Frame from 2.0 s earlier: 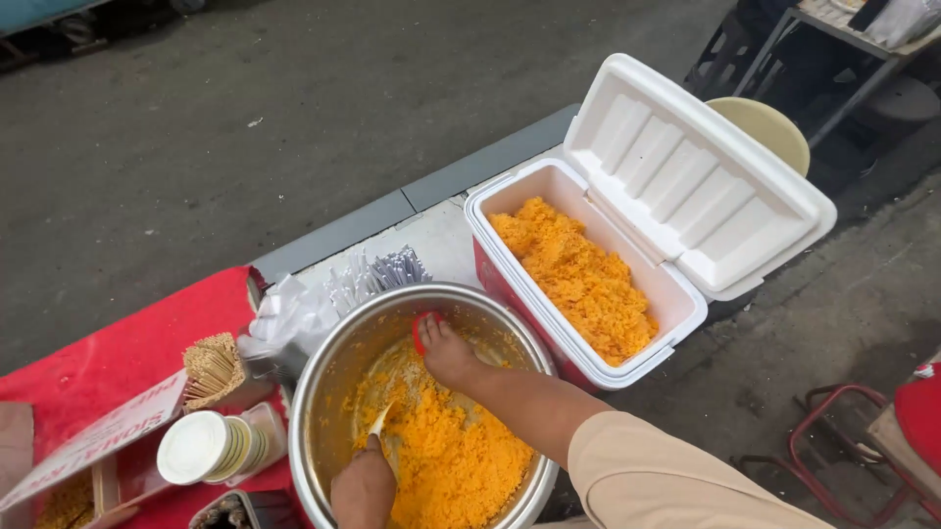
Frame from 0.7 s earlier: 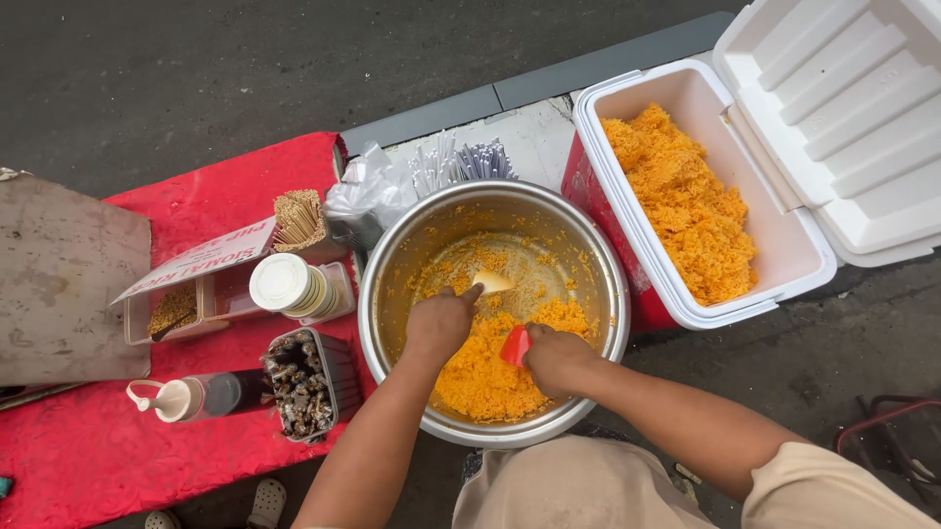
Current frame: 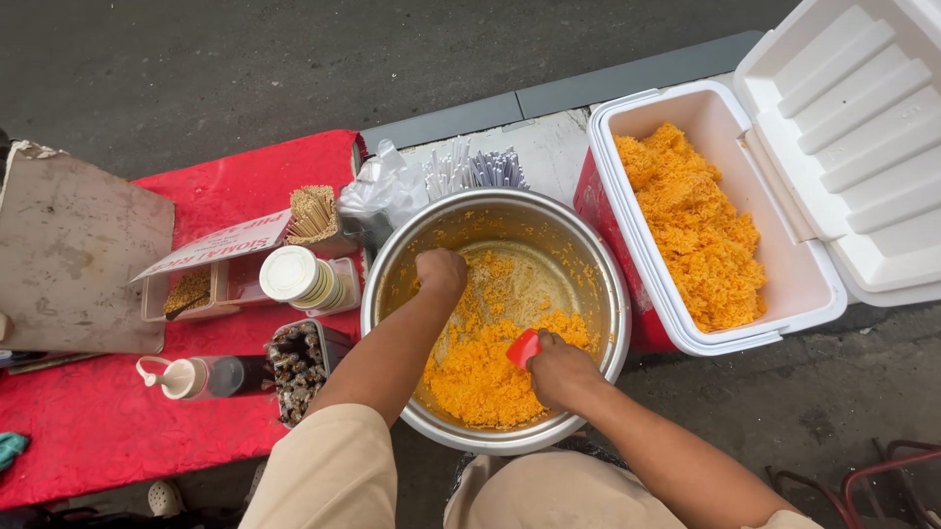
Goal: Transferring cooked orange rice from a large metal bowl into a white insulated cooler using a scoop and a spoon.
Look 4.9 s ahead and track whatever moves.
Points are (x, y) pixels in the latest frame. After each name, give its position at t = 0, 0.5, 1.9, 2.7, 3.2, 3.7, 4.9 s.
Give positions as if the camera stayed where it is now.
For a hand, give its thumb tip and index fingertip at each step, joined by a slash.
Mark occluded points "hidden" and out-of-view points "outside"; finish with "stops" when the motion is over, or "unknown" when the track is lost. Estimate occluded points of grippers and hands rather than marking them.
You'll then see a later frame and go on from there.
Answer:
red plastic scoop cup: (525, 348) (515, 244) (449, 371) (465, 307) (498, 355) (500, 341) (737, 222)
white plastic rice paddle: (498, 329) (446, 368) (384, 370) (413, 347) (433, 347) (456, 347) (437, 357)
left hand: (452, 276)/(450, 279) (421, 384)/(425, 387) (383, 414)/(376, 389) (413, 386)/(405, 367) (458, 398)/(458, 405) (453, 377)/(454, 374) (424, 398)/(422, 388)
right hand: (539, 380)/(542, 382) (515, 273)/(519, 271) (481, 376)/(468, 359) (495, 332)/(497, 329) (497, 377)/(506, 384) (512, 348)/(515, 364) (782, 262)/(781, 285)

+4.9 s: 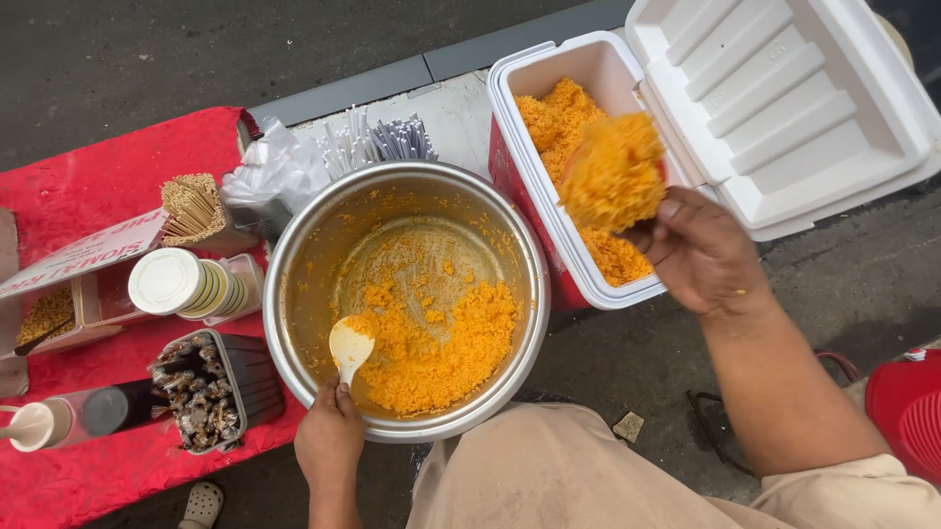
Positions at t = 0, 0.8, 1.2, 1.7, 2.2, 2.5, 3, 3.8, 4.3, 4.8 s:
red plastic scoop cup: (615, 173) (633, 174) (470, 266) (455, 333) (427, 328) (450, 317) (458, 321) (451, 284) (459, 286) (506, 198)
white plastic rice paddle: (350, 345) (354, 350) (379, 354) (374, 356) (369, 359) (366, 358) (371, 353) stops
left hand: (340, 390)/(338, 379) (350, 393)/(341, 381) (373, 394)/(372, 393) (408, 386)/(411, 393) (361, 389)/(361, 393) (356, 394)/(354, 389) (355, 391)/(353, 380) stops
right hand: (657, 210)/(658, 233) (636, 228)/(651, 236) (486, 292)/(491, 283) (460, 337)/(465, 342) (435, 327)/(446, 339) (462, 318)/(476, 334) (476, 322)/(485, 335) (481, 289)/(483, 298) (484, 293)/(489, 307) (547, 205)/(518, 184)

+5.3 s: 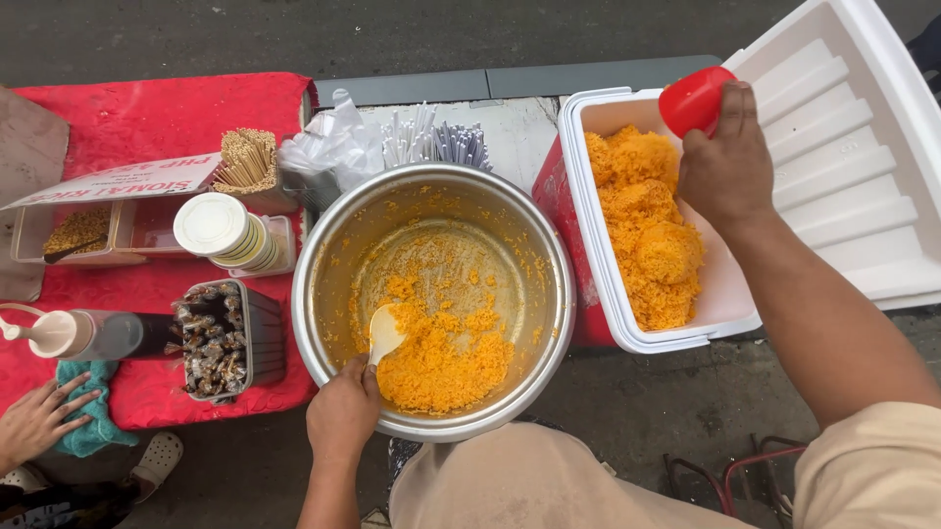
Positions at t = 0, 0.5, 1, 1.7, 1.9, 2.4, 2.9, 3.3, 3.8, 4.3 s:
red plastic scoop cup: (697, 101) (489, 208) (480, 355) (421, 330) (429, 325) (484, 307) (594, 230) (688, 157) (678, 241) (654, 211)
left hand: (368, 368)/(365, 355) (364, 365)/(360, 355) (371, 374)/(373, 378) (376, 360)/(373, 369) (368, 358)/(368, 363) (357, 361)/(352, 367) (352, 360)/(352, 366) (354, 363)/(350, 365) stops
right hand: (697, 150)/(704, 151) (494, 241)/(500, 238) (486, 361)/(491, 364) (427, 340)/(429, 349) (441, 330)/(450, 341) (496, 320)/(509, 336) (631, 249)/(595, 230) (705, 199)/(712, 202) (688, 274)/(686, 284) (662, 239)/(672, 258)

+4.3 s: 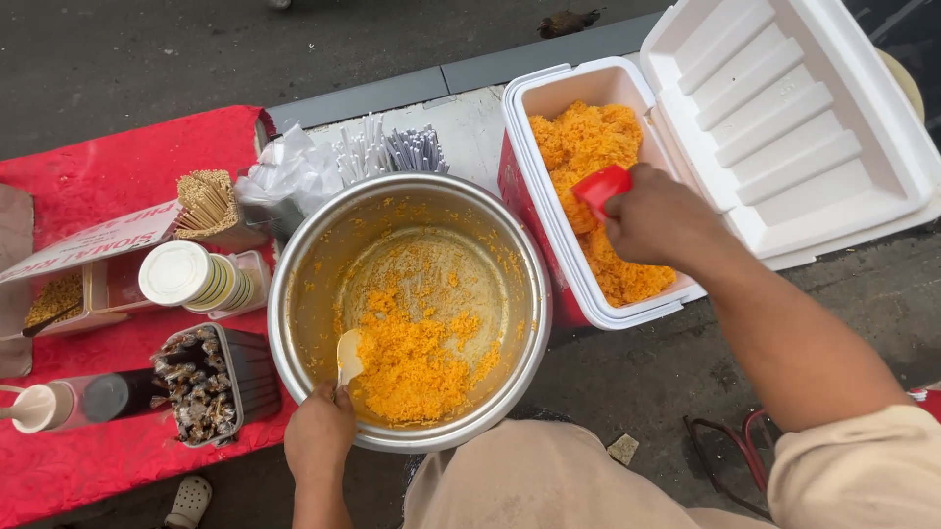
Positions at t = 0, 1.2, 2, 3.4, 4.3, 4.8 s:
red plastic scoop cup: (603, 191) (561, 99) (635, 229) (501, 249) (432, 391) (407, 349)
white plastic rice paddle: (350, 356) (347, 355) (346, 354) (362, 301) (364, 328) (365, 344)
left hand: (340, 389)/(335, 385) (338, 389)/(333, 383) (338, 389)/(332, 385) (338, 340)/(345, 317) (362, 382)/(360, 389) (353, 368)/(363, 359)
right hand: (614, 218)/(630, 234) (577, 112)/(586, 130) (662, 258)/(680, 269) (510, 285)/(519, 284) (417, 380)/(433, 379) (413, 351)/(420, 364)

